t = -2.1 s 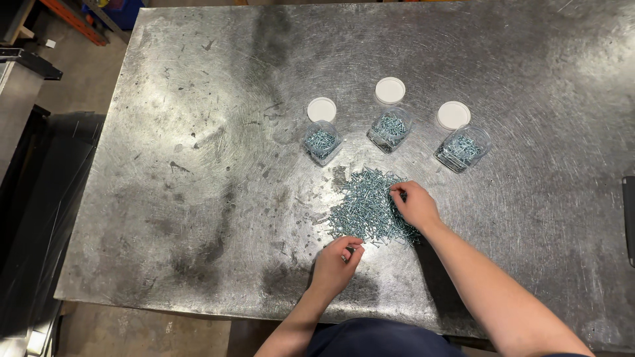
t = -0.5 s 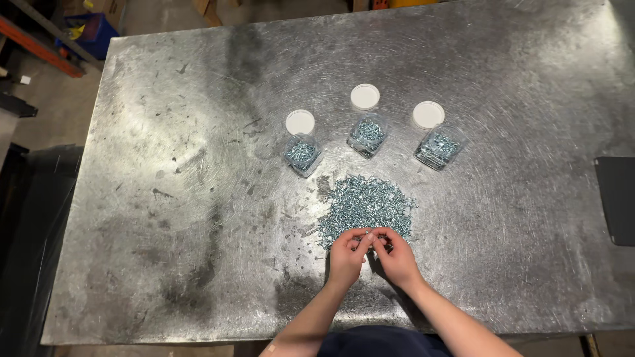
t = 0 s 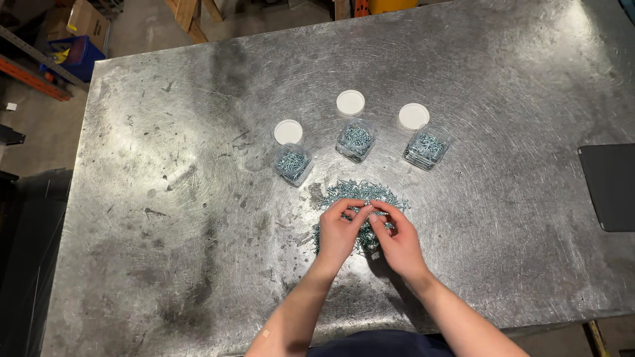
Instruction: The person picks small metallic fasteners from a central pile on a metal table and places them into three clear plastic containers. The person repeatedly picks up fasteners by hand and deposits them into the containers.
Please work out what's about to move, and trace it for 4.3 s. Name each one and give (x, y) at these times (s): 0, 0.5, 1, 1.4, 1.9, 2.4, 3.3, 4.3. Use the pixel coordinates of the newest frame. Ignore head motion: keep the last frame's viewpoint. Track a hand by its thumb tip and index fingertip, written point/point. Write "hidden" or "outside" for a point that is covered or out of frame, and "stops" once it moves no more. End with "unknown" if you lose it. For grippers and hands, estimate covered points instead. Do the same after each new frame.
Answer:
small silver screw: (369, 203) (373, 200) (372, 202) (371, 204) (374, 207) (376, 211) (365, 136) hidden
left hand: (371, 207)/(365, 203) (373, 204)/(372, 201) (373, 206)/(371, 202) (371, 207)/(372, 203) (373, 209)/(374, 205) (373, 226)/(362, 201) (332, 256)/(327, 244) (347, 261)/(345, 249)
right hand: (372, 218)/(370, 203) (374, 216)/(375, 201) (372, 217)/(374, 202) (373, 218)/(373, 203) (374, 217)/(375, 206) (376, 217)/(377, 213) (364, 138)/(365, 136) (362, 206)/(362, 204)

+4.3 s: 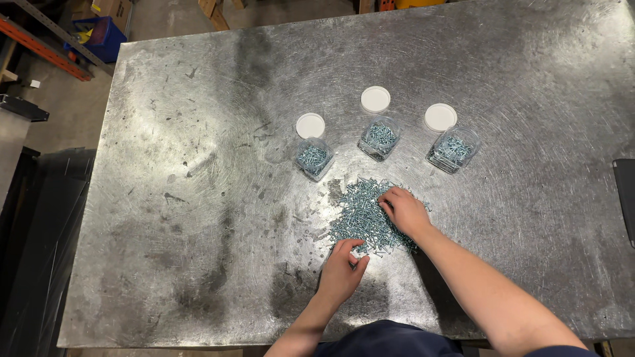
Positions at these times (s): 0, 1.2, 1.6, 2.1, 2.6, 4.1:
small silver screw: hidden (379, 236) (390, 243) (384, 191) (396, 188) (423, 194)
left hand: (366, 259)/(363, 246) (373, 249)/(376, 237) (387, 253)/(390, 249) (387, 195)/(380, 192) (393, 191)/(393, 187) (390, 224)/(385, 209)
right hand: (381, 204)/(381, 202) (382, 238)/(379, 237) (392, 250)/(391, 242) (405, 206)/(401, 193) (396, 193)/(396, 182) (425, 200)/(423, 191)

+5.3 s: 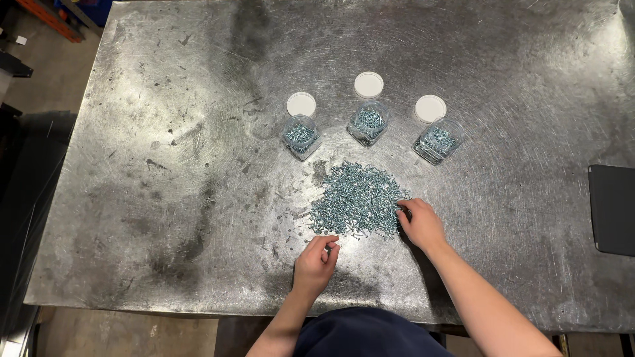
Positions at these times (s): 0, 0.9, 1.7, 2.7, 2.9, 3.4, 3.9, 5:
small silver screw: hidden (402, 206) (374, 197) (375, 174) (375, 175) (376, 178) (395, 185) hidden
left hand: (337, 248)/(338, 241) (345, 238)/(346, 232) (370, 204)/(370, 198) (377, 178)/(377, 173) (375, 177)/(376, 173) (376, 179)/(378, 174) (376, 202)/(371, 192) (340, 247)/(339, 244)
right hand: (398, 211)/(399, 203) (404, 210)/(403, 207) (376, 205)/(376, 199) (374, 190)/(377, 176) (374, 188)/(377, 174) (377, 189)/(379, 176) (396, 189)/(396, 182) (398, 203)/(397, 199)

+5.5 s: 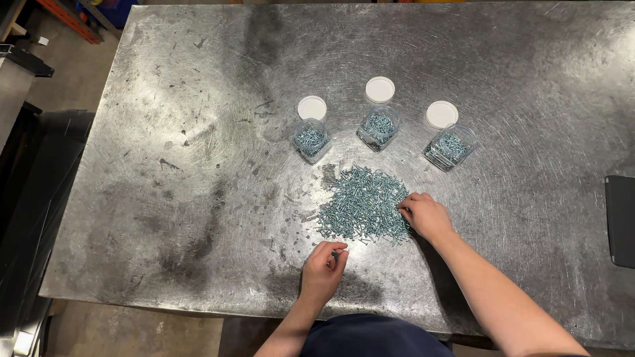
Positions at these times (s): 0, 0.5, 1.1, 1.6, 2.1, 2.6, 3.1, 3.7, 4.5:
small silver screw: hidden (386, 218) (381, 204) (382, 188) (382, 188) (384, 189) (384, 191) (392, 191) hidden
left hand: (346, 253)/(348, 250) (363, 245)/(366, 236) (380, 206)/(378, 202) (383, 192)/(384, 188) (381, 192)/(384, 188) (383, 193)/(384, 189) (384, 195)/(385, 188) (384, 206)/(379, 187) (335, 243)/(337, 234)
right hand: (399, 212)/(399, 208) (391, 221)/(388, 215) (387, 211)/(384, 202) (379, 198)/(384, 185) (379, 197)/(384, 186) (379, 199)/(385, 187) (380, 201)/(386, 190) (391, 193)/(394, 187) (400, 147)/(398, 148)

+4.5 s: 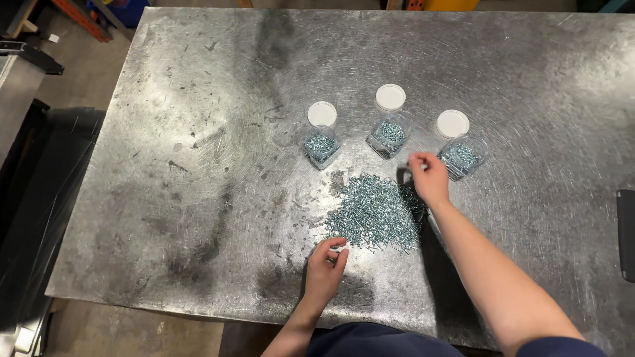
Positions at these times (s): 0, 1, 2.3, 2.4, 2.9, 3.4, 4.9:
small silver screw: hidden (414, 224) (397, 191) (397, 191) (397, 194) (397, 194) hidden
left hand: (345, 251)/(347, 243) (378, 260)/(381, 256) (396, 196)/(397, 192) (394, 196)/(397, 192) (392, 195)/(397, 192) (393, 196)/(397, 193) (339, 181)/(338, 176)
right hand: (411, 156)/(409, 157) (414, 229)/(414, 226) (393, 209)/(398, 193) (392, 207)/(398, 192) (390, 205)/(396, 192) (391, 206)/(398, 193) (399, 247)/(399, 245)

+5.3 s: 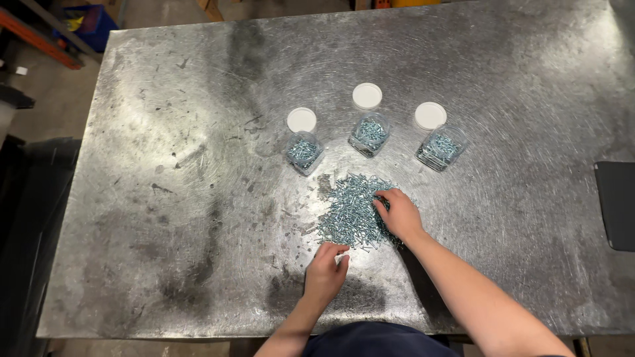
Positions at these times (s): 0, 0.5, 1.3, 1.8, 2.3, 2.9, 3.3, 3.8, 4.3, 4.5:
small silver screw: hidden hidden (391, 213) (375, 233) (368, 230) (371, 217) (371, 213) (372, 201) (375, 202) (377, 204)
left hand: (347, 257)/(348, 250) (343, 262)/(345, 255) (372, 245)/(374, 240) (372, 233)/(373, 233) (367, 229)/(362, 225) (371, 222)/(371, 217) (369, 218)/(370, 210) (372, 205)/(372, 197) (374, 207)/(374, 199) (375, 208)/(376, 202)
right hand: (375, 200)/(376, 193) (369, 199)/(372, 196) (391, 218)/(391, 216) (375, 238)/(375, 233) (372, 239)/(370, 232) (373, 227)/(374, 217) (370, 221)/(370, 211) (375, 211)/(373, 199) (375, 209)/(374, 199) (375, 211)/(377, 203)

